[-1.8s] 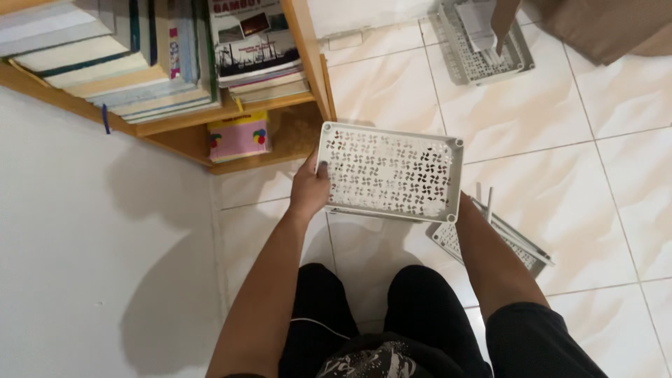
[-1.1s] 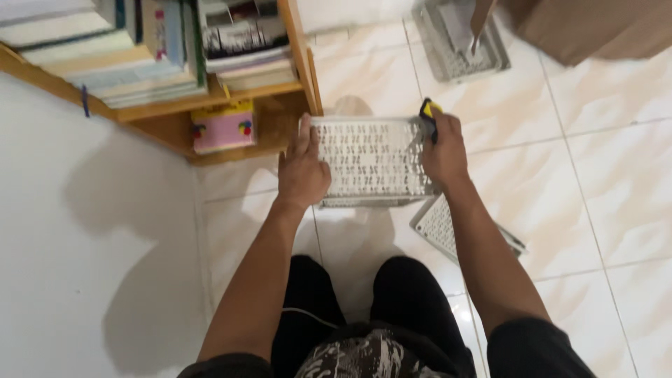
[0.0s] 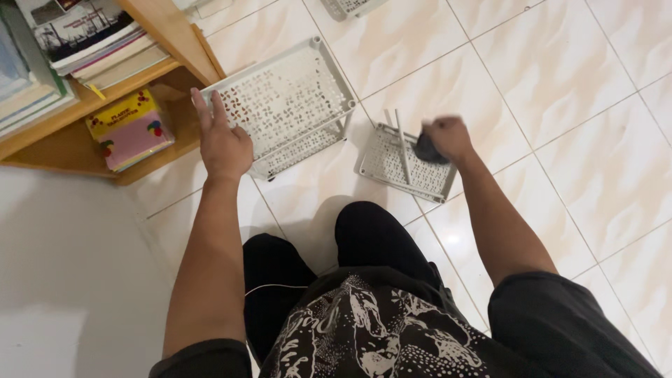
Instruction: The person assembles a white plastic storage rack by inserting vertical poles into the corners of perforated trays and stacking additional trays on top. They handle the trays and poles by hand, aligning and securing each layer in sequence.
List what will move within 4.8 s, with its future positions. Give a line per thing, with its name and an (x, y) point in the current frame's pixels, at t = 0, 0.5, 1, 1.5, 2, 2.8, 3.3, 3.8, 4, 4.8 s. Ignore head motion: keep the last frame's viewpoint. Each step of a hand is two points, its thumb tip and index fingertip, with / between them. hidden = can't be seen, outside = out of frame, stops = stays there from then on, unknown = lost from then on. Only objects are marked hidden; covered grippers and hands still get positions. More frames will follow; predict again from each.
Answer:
white perforated plastic rack base: (281, 103) (296, 115) (303, 113) (308, 122) (308, 120) (315, 118) (326, 120) stops
gray and yellow cloth: (428, 147) (447, 194) (392, 89) (270, 116) (248, 96) (294, 107) (312, 110) (311, 102) stops
white plastic pole: (402, 147) (395, 142) (409, 51) (192, 74) (125, 63) (164, 75) (176, 68) (174, 69) (174, 57) (193, 66)
left hand: (235, 130)/(214, 92) (245, 131)/(229, 92) (252, 131)/(210, 89) (256, 130)/(211, 95) (260, 129)/(216, 93) (262, 122)/(215, 94) (237, 43)/(248, 74) (233, 53)/(229, 87) (236, 53)/(229, 87) (233, 60)/(239, 87)
right hand: (426, 128)/(430, 136) (403, 170)/(411, 167) (386, 66)/(391, 59) (235, 84)/(239, 79) (220, 86)/(233, 81) (237, 108)/(239, 85) (248, 108)/(253, 90) (241, 111)/(241, 94) (238, 112)/(243, 97) (247, 114)/(242, 93)

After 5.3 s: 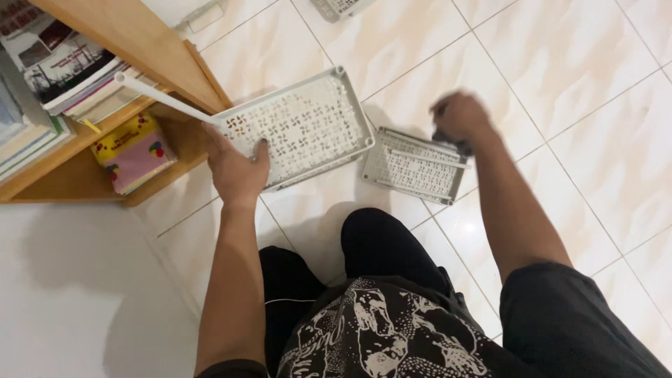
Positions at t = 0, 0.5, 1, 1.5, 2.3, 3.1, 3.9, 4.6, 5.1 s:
white perforated plastic rack base: (294, 128) (293, 139) (269, 139) (234, 166) (245, 162) stops
gray and yellow cloth: (449, 132) (474, 186) (360, 120) (301, 158) (243, 157) (241, 160) (242, 160) (168, 197) (166, 162)
white plastic pole: (168, 100) (168, 100) (168, 100) (168, 100) (168, 100) (168, 100) (168, 100) (168, 100) (100, 137)
white plastic pole: (425, 158) (419, 149) (393, 52) (322, 119) (287, 41) (265, 47) (269, 54) (275, 52) (280, 49)
left hand: (265, 148)/(204, 130) (263, 147)/(203, 127) (240, 154)/(173, 140) (315, 178)/(281, 133) (284, 148)/(266, 122) (283, 146)/(268, 123) (283, 146)/(269, 125) (172, 162)/(152, 160) (169, 151)/(167, 149)
right hand: (434, 129)/(432, 116) (432, 162)/(438, 160) (354, 97)/(353, 91) (288, 131)/(284, 124) (282, 34)/(298, 62) (261, 50)/(290, 76) (263, 56)/(289, 82) (269, 60)/(288, 87) (268, 59)/(290, 85)

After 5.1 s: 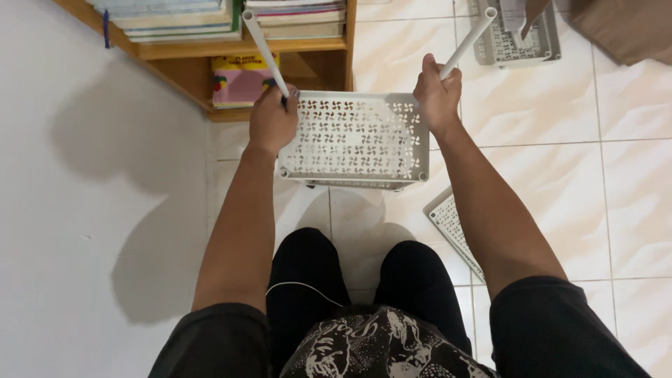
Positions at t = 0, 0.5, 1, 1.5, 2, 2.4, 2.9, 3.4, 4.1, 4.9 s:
white perforated plastic rack base: (355, 136) (357, 132) (358, 136) (372, 124) stops
gray and yellow cloth: (285, 103) (286, 100) (286, 103) (291, 158) (301, 159) stops
white plastic pole: (268, 57) (267, 54) (265, 54) (269, 49) (292, 52) (285, 49) (286, 45) (291, 48) (294, 52) (294, 55)
white plastic pole: (459, 53) (463, 47) (471, 45) (473, 52) stops
white plastic pole: hidden hidden hidden hidden (450, 228) (526, 186) (528, 137) (486, 139) (485, 142) (480, 144)
left hand: (293, 94)/(291, 92) (296, 95)/(293, 92) (298, 92)/(294, 89) (307, 87)/(304, 86) (315, 84)/(312, 88) (313, 84)/(310, 83) stops
right hand: (427, 55)/(431, 87) (429, 37)/(435, 71) (440, 41)/(451, 75) (456, 179)/(461, 182) (451, 232)/(454, 229) (511, 169)/(501, 184) (520, 111)/(501, 144) (472, 117)/(469, 149) (475, 119)/(467, 153) (451, 137)/(456, 164)

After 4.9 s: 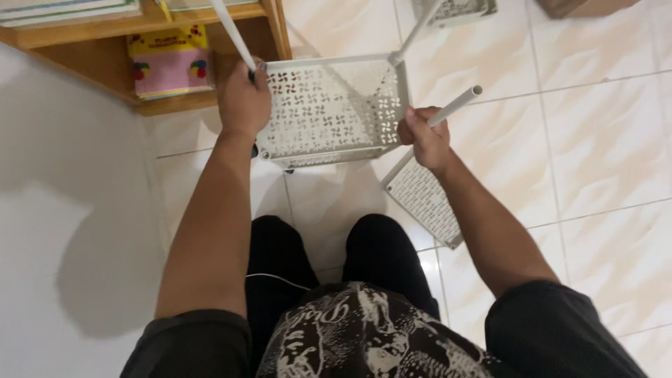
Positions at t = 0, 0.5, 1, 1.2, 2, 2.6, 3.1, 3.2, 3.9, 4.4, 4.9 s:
white perforated plastic rack base: (333, 107) (331, 102) (335, 108) (337, 97) (355, 94) (357, 97) (360, 99) (360, 101) (357, 91) (357, 101) (359, 92)
gray and yellow cloth: (254, 149) (257, 150) (258, 154) (262, 152) (276, 150) (282, 150) (290, 149) (297, 166) (297, 163) (297, 169) (298, 159)
white plastic pole: (234, 35) (227, 30) (230, 30) (218, 22) (234, 18) (250, 20) (287, 31) stops
white plastic pole: (441, 114) (442, 102) (447, 111) (478, 84) stops
white plastic pole: hidden hidden hidden hidden (454, 166) (445, 178) (420, 144) (404, 112) (339, 102) (322, 124) (336, 110)
left hand: (264, 66)/(261, 66) (260, 67)/(257, 68) (262, 66)/(259, 66) (260, 63)/(257, 62) (272, 61)/(270, 59) (281, 64)/(276, 61) (298, 102)/(279, 94) (299, 109)/(287, 104) (302, 107)/(308, 129) (307, 115)/(308, 133) (310, 114)/(310, 129)
right hand: (411, 111)/(420, 137) (419, 92)/(418, 123) (414, 96)/(418, 124) (437, 116)/(441, 114) (453, 194)/(461, 175) (447, 193)/(450, 185) (377, 151)/(378, 176) (356, 121)/(362, 151) (299, 110)/(310, 138) (285, 131)/(302, 147) (298, 117)/(316, 141)

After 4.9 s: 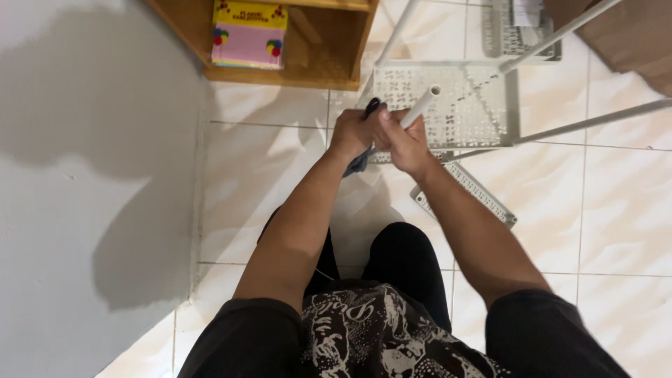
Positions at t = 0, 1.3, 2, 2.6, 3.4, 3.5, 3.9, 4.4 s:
white perforated plastic rack base: (443, 105) (458, 99) (448, 103) (439, 109) (446, 150) (448, 149) (455, 151) (488, 171)
gray and yellow cloth: (360, 153) (365, 152) (359, 156) (343, 151) (354, 149) (329, 143) (376, 151) (380, 151)
white plastic pole: (412, 116) (421, 146) (399, 130) (365, 124) (355, 129) (361, 128) (378, 123) (409, 138)
white perforated plastic tray: (467, 197) (467, 197) (467, 197) (467, 197) (492, 216) (499, 213) (632, 126) outside
left hand: (385, 114)/(377, 128) (391, 112)/(388, 112) (386, 134)/(388, 128) (374, 116)/(371, 115) (366, 145)/(362, 132) (371, 144)/(368, 133) (384, 138)/(380, 129) (400, 150)/(397, 123)
right hand: (386, 114)/(393, 140) (396, 127)/(396, 152) (382, 124)/(383, 145) (400, 174)/(412, 157) (474, 225)/(470, 221) (489, 217)/(486, 210) (612, 177)/(622, 171) (630, 145)/(626, 133)

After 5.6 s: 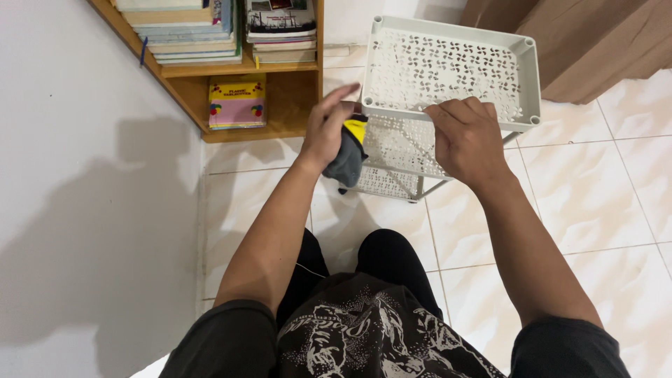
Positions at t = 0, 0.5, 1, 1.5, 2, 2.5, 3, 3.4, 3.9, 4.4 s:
gray and yellow cloth: (349, 150) (350, 152) (349, 157) (347, 166) (346, 155) (343, 155) (330, 146) (336, 96) (334, 87) (329, 88)
white plastic pole: (508, 139) (508, 139) (508, 139) (508, 139) (508, 139) (506, 149) (488, 158) stops
white perforated plastic tray: (452, 72) (453, 77) (451, 72) (447, 76) (433, 73) (433, 76) (430, 84) (442, 79) (444, 77) (436, 82)
left hand: (359, 102)/(360, 83) (366, 95)/(362, 65) (356, 96)/(363, 116) (354, 99)/(360, 117) (344, 93)/(353, 117) (341, 93)/(347, 118) (331, 72)/(347, 87) (363, 5)/(379, 20) (364, 6)/(377, 27) (360, 9)/(371, 30)
right hand: (440, 124)/(427, 110) (441, 130)/(424, 113) (396, 112)/(378, 122) (385, 108)/(373, 116) (536, 121)/(512, 121) (522, 127)/(502, 126) (535, 113)/(527, 96) (541, 47)/(524, 52) stops

